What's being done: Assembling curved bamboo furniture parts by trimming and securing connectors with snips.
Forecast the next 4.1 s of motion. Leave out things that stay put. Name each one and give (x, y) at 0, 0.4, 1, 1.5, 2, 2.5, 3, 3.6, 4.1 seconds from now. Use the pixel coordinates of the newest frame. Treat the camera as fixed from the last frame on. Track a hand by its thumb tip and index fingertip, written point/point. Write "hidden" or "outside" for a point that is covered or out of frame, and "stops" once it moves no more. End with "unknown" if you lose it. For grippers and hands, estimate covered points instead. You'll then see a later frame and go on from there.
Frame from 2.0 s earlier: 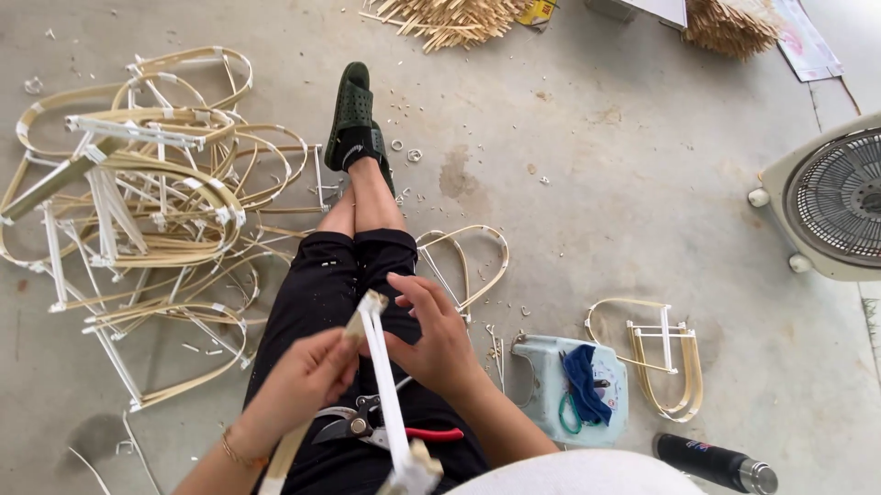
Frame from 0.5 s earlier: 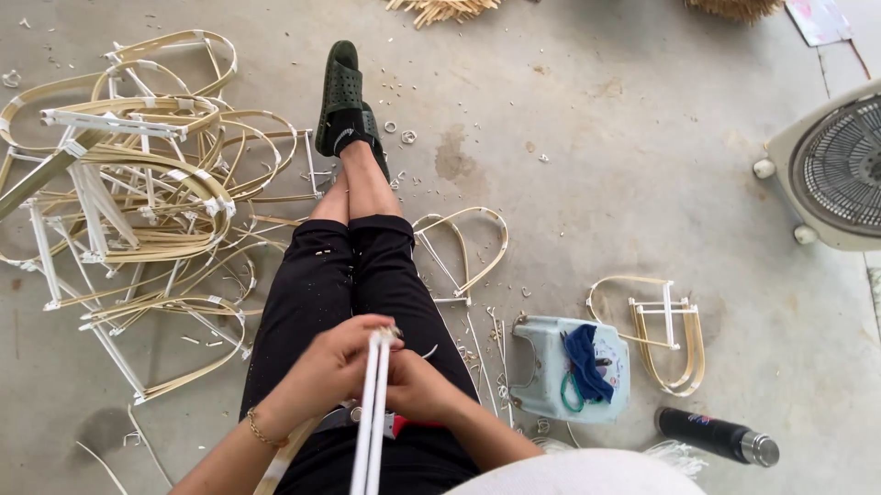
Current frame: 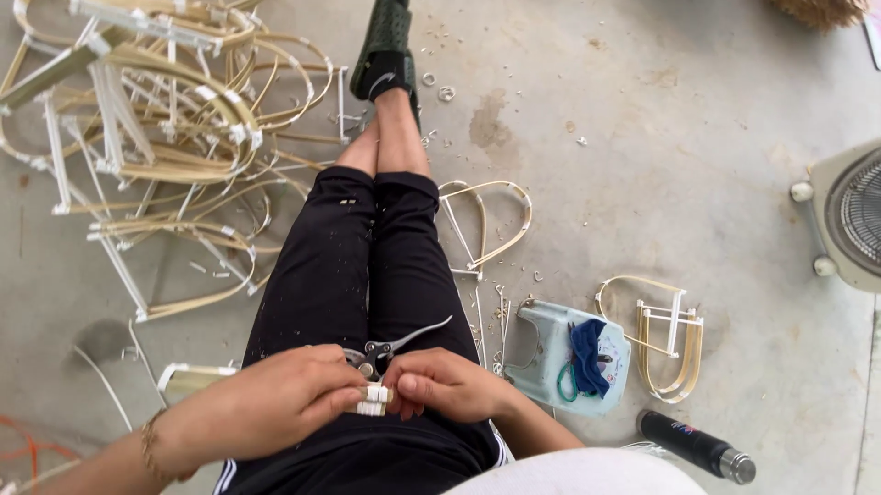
U-shaped bamboo frame with white crossbars: (282, 389) (276, 395) (280, 396) (293, 354) (314, 417) (349, 431) (317, 410) (145, 158) hidden
red-handled pruning shears: (377, 357) (377, 357) (377, 357) (394, 372) (436, 374) (431, 383) (423, 347) (361, 397) (381, 369)
left hand: (358, 398)/(368, 378) (368, 411)/(364, 400) (373, 410)/(365, 397) (282, 285)/(289, 246) (347, 331)/(372, 324) (378, 347)/(386, 361) (379, 312)/(386, 327) (325, 283)/(326, 263) (355, 301)/(346, 262)
right hand: (404, 373)/(390, 397) (388, 398)/(406, 418) (382, 396)/(403, 415) (419, 404)/(417, 321) (448, 440)/(431, 390) (444, 451)/(425, 371) (429, 394)/(421, 361) (394, 416)/(382, 359) (450, 286)/(460, 274)

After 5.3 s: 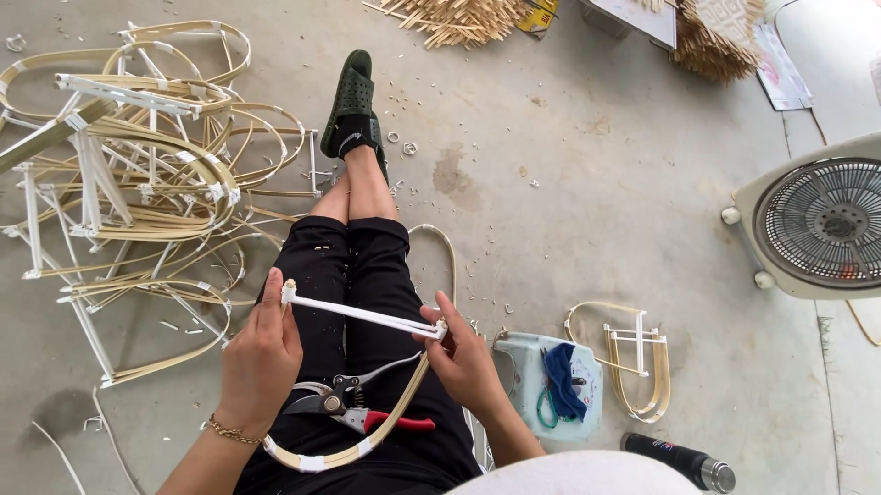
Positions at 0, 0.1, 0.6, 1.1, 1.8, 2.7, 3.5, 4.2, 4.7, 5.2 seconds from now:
red-handled pruning shears: (352, 407) (352, 407) (352, 407) (352, 407) (352, 407) (436, 412) (414, 433) (414, 429) (405, 426) (401, 363)
U-shaped bamboo frame with white crossbars: (351, 378) (350, 380) (309, 413) (283, 443) (280, 434) (290, 470) (343, 483) (347, 483) (344, 475) (309, 467)
left hand: (289, 307)/(272, 269) (292, 308)/(274, 268) (293, 331)/(301, 296) (376, 471)/(379, 439) (375, 440)/(380, 408) (329, 392)/(345, 348) (356, 422)/(375, 392) (363, 413)/(377, 411) (365, 411)/(376, 414) (327, 382)/(342, 372)
right hand: (431, 339)/(438, 293) (432, 339)/(441, 292) (443, 360)/(430, 340) (395, 402)/(406, 429) (411, 410)/(399, 409) (451, 460)/(427, 424) (433, 467)/(428, 443) (431, 490)/(413, 404) (420, 480)/(399, 412) (404, 417)/(402, 400)

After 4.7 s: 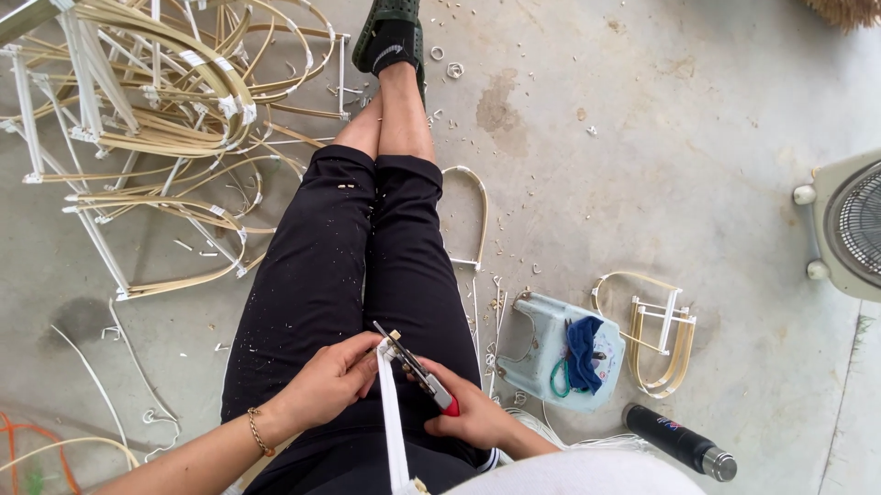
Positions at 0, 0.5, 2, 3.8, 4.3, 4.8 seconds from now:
red-handled pruning shears: (421, 374) (421, 309) (445, 381) (416, 367) (398, 381) (378, 397)
U-shaped bamboo frame with white crossbars: (358, 433) (322, 412) (352, 433) (357, 361) (343, 330) (324, 287)
left hand: (381, 358)/(393, 361) (343, 322)/(359, 313) (379, 354)/(395, 349) (370, 318)/(371, 331) unknown
right hand: (432, 429)/(416, 359) (420, 362)/(419, 344) (450, 436)/(428, 349) (414, 391)/(410, 360) unknown

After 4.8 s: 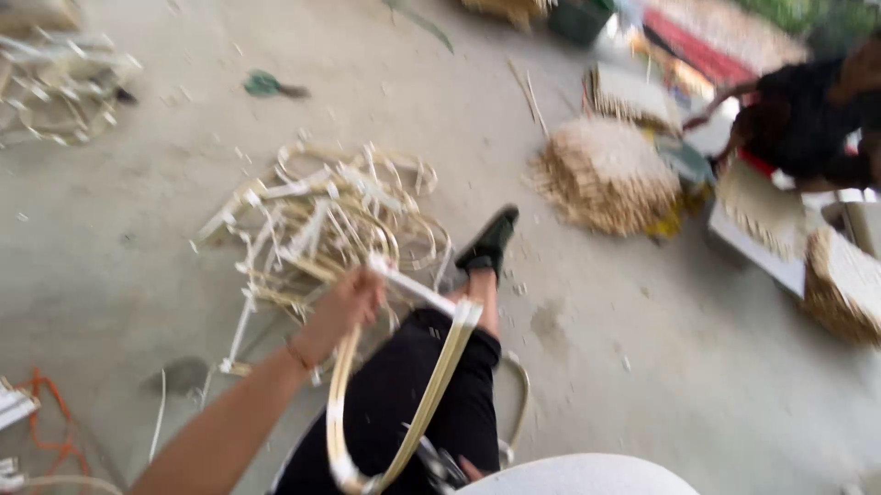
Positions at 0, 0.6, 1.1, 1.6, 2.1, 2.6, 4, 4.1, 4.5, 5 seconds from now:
U-shaped bamboo frame with white crossbars: (392, 371) (484, 359) (496, 399) (457, 370) (447, 400) (430, 408) (481, 399) (481, 401) (468, 409) (451, 438)
left hand: (382, 287)/(387, 289) (438, 315)/(448, 271) (453, 387)/(472, 354) (434, 432)/(432, 418) (435, 401)/(418, 404) (420, 400)/(401, 411) (475, 380)/(480, 387) (475, 378)/(479, 386) (458, 367)/(459, 381) (445, 445)/(430, 449)

